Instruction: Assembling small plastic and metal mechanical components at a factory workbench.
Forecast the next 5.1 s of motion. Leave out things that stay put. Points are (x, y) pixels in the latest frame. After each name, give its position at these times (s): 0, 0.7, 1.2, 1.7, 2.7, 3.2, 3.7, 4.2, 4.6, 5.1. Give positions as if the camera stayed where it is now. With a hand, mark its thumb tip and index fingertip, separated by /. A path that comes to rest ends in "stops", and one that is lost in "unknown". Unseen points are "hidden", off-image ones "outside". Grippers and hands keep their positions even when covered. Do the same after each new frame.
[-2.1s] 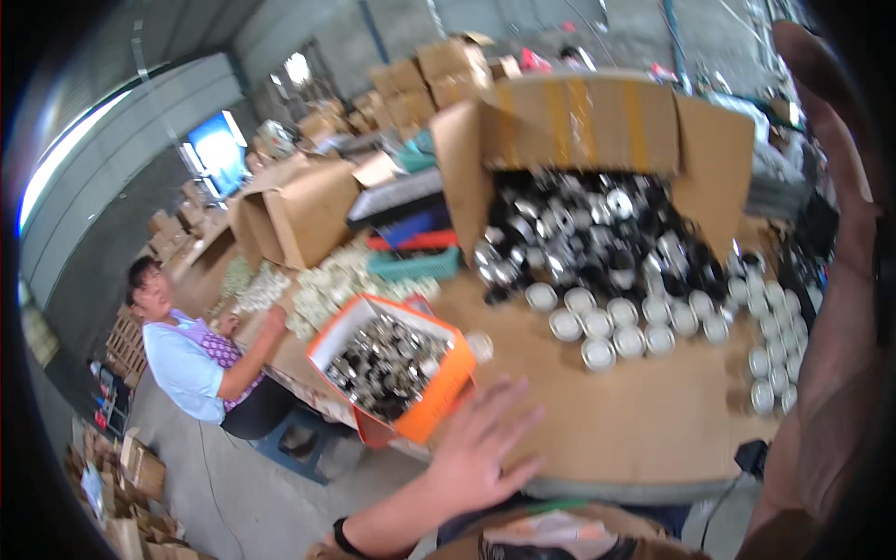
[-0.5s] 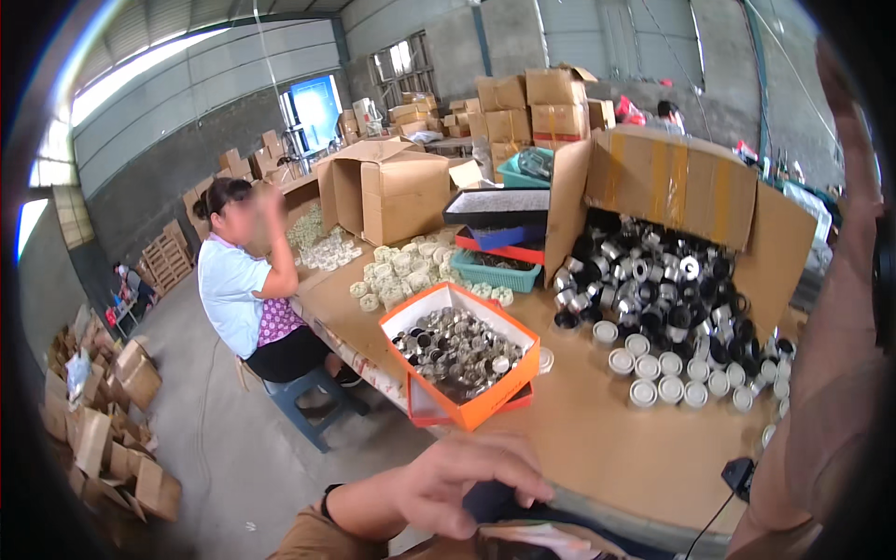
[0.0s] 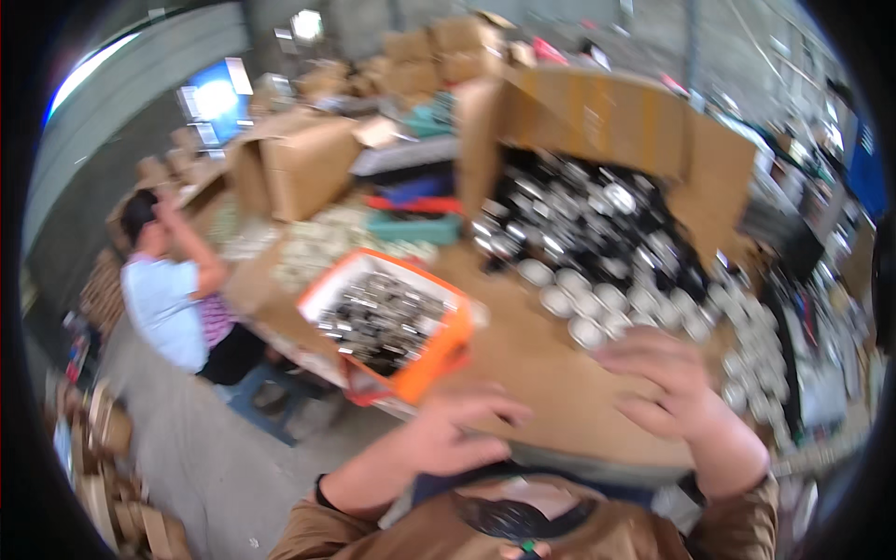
white-topped metal cup: (585, 333) (576, 342) (607, 394) (650, 415) (630, 407) (681, 421) (707, 439) (727, 426) (717, 424) hidden
white-topped metal cup: hidden hidden hidden hidden (633, 367) (682, 375) (713, 385) (721, 372) (721, 372) hidden
white-topped metal cup: hidden hidden hidden hidden (663, 359) (706, 384) (740, 386) (740, 386) (740, 386) hidden
left hand: (506, 450)/(525, 411) (569, 295)/(547, 269) (600, 369)/(594, 324) (635, 400)/(628, 356) (604, 430)/(624, 365) (651, 442)/(679, 381) (694, 412)/(713, 349) (601, 395)/(620, 337) (352, 374)/(327, 352) (386, 433)/(362, 394)
right hand: (612, 409)/(606, 364) (583, 333)/(595, 293) (605, 383)/(610, 337) (640, 423)/(661, 378) (638, 404)/(653, 372) (693, 415)/(715, 391) (739, 422)/(769, 413) (724, 431)/(758, 413) (527, 382)/(532, 360) (450, 345)/(449, 344)

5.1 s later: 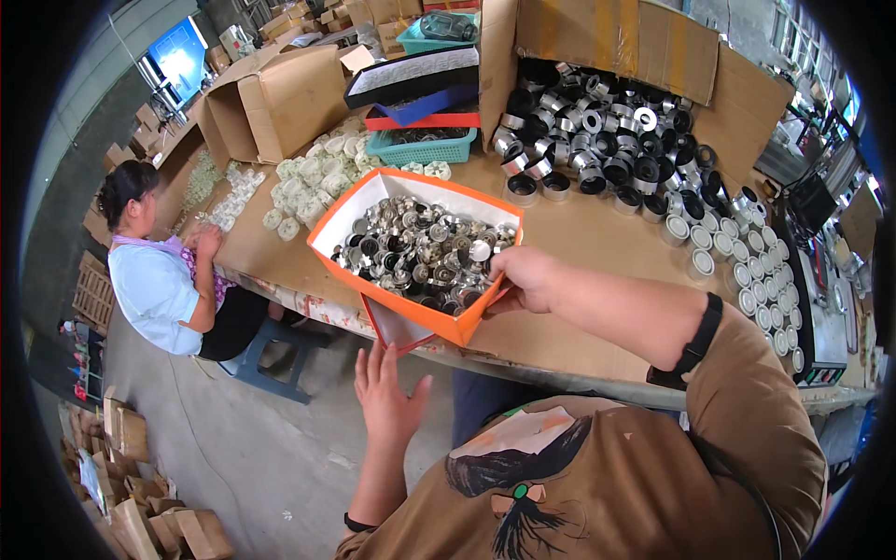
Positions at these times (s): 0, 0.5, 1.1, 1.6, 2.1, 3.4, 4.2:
orange box of metal parts: (417, 253) (699, 243) (787, 292) (790, 265) stops
red box lid with white interior: (399, 325) (414, 264) (431, 257) stops
left hand: (424, 384)/(392, 345) (410, 356)/(381, 319) (488, 345)/(471, 303) (529, 336)/(529, 299) (545, 363)/(548, 320) stops
right hand: (488, 275)/(484, 274) (759, 328)/(750, 315) (812, 346)/(801, 347) (744, 319)/(753, 298) (684, 165)/(705, 167) (687, 183)/(710, 183) (656, 189)/(659, 181)

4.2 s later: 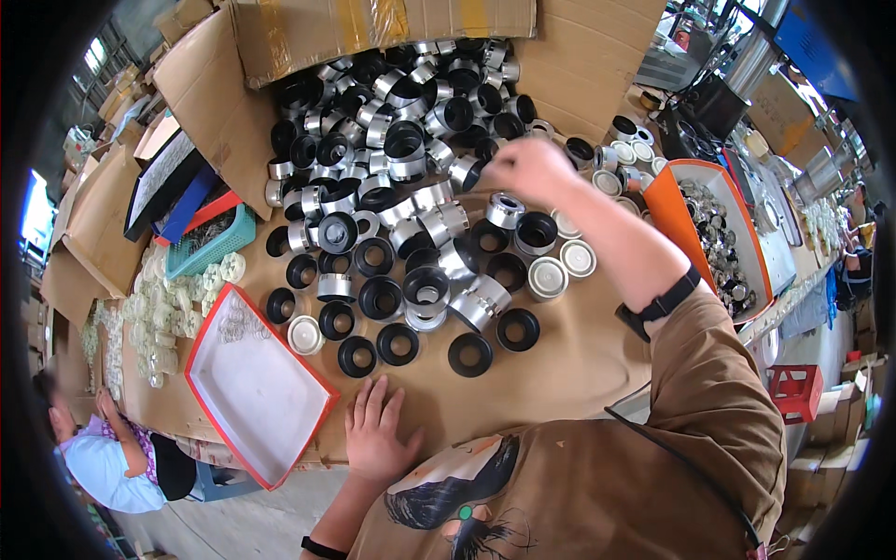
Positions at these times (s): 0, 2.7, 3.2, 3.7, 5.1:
left hand: (416, 434)/(399, 394) (435, 407)/(410, 369) (427, 403)/(405, 367) (432, 401)/(411, 366) (441, 329)/(434, 301)

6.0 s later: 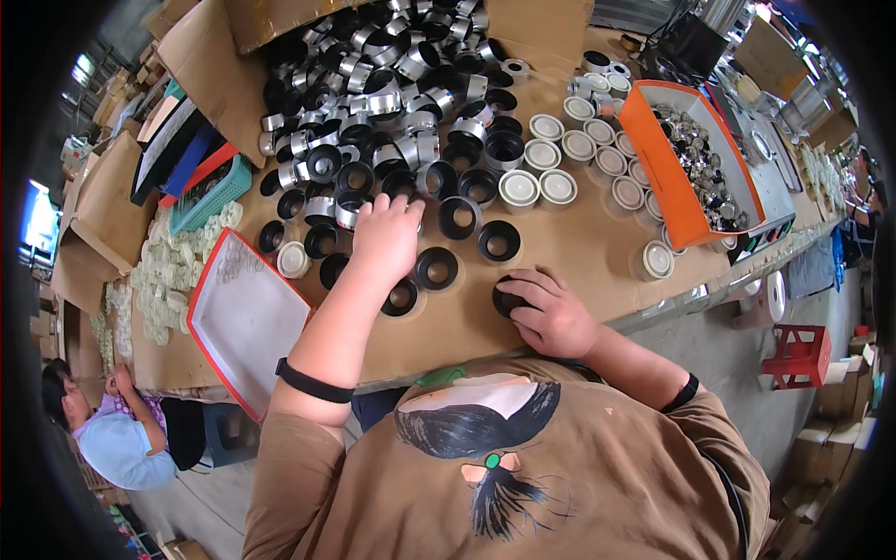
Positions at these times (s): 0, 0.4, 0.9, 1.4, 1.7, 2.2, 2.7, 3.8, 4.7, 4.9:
left hand: (401, 242)/(414, 205) (382, 252)/(393, 226) (357, 225)/(348, 209) (391, 275)/(371, 272) (380, 259)/(366, 253) (394, 272)/(374, 255) (415, 339)/(396, 276) (423, 307)/(398, 273) (404, 301)/(373, 251) (367, 236)/(361, 196)
right hand: (521, 322)/(517, 311) (467, 268)/(466, 227) (460, 246)/(458, 206) (532, 299)/(534, 268) (531, 299)/(538, 272) (527, 300)/(532, 276) (553, 305)/(557, 280) (540, 298)/(545, 265) (503, 178)/(508, 153) (511, 169)/(517, 158)

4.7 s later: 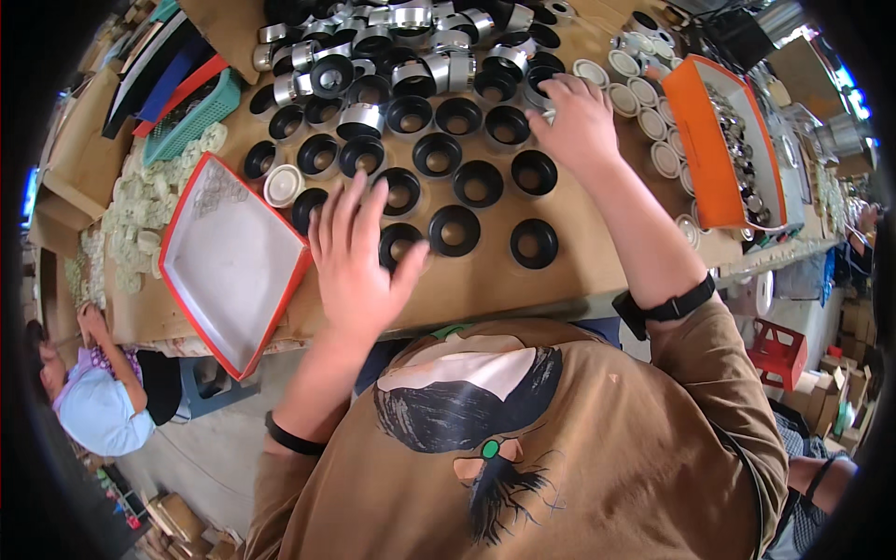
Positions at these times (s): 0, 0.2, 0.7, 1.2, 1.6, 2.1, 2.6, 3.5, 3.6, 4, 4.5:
white round plastic insert: (284, 186) (284, 186) (285, 183) (286, 181) (264, 165) (224, 142) (233, 139) (249, 133) stops
black-lined metal cup: (546, 84) (545, 78) (586, 183) (587, 179) (587, 180) (589, 178) (589, 180) hidden hidden hidden hidden
black-lined metal cup: (361, 120) (362, 117) (356, 148) (317, 152) (317, 152) (317, 152) (317, 152) hidden hidden hidden hidden
left hand: (415, 240)/(385, 178) (374, 160)/(371, 114) (334, 138)/(321, 123) (278, 203)/(274, 163) (265, 173)/(258, 151) (241, 140)/(214, 127) (301, 97)/(292, 73) (271, 176)/(263, 176) (271, 190)/(262, 191) (289, 206)/(274, 197) (205, 177)/(194, 173)
right hand: (536, 115)/(545, 89) (544, 107)/(552, 97) (581, 212)/(587, 192) (584, 207)/(585, 181) (584, 205)/(588, 182) (584, 203)/(585, 183) (581, 212)/(583, 181) (431, 85)/(401, 67) (432, 85)/(404, 67) (435, 93)/(420, 82) (548, 189)/(538, 169)

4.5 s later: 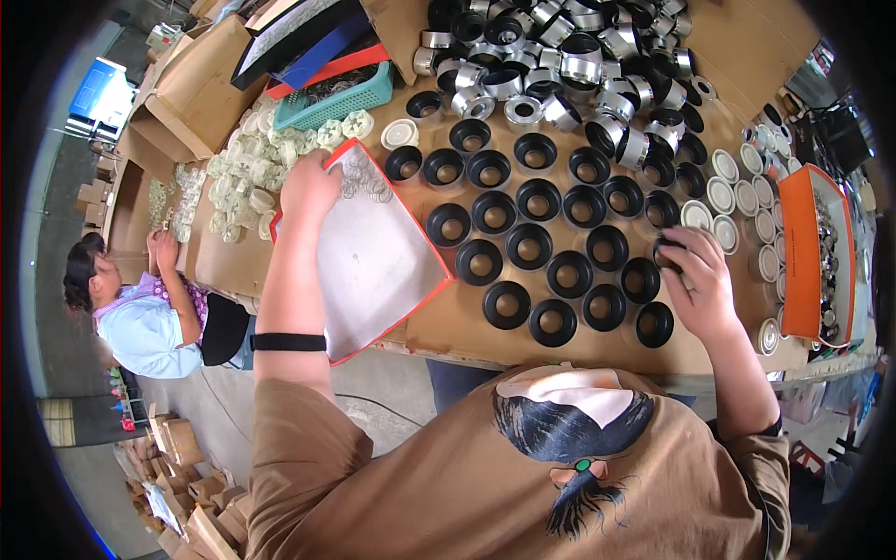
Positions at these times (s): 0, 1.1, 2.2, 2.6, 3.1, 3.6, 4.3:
handful of shiny metal caps: hidden (798, 216) (797, 278) (656, 350) (633, 364) (627, 367) (622, 368)
small shiny metal cap: hidden hidden hidden (631, 354) (476, 300) (496, 299) hidden
left hand: (338, 165)/(325, 157) (412, 323)/(397, 301) (485, 337)/(493, 302) (612, 365)/(634, 358) (460, 301)/(471, 295) (488, 300)/(485, 297) (587, 364)/(605, 349)
right hand: (671, 272)/(668, 253) (784, 246)/(789, 220) (807, 275)/(796, 233) (672, 339)/(639, 300) (644, 358)/(620, 326) (631, 362)/(604, 336) (622, 362)/(595, 336)

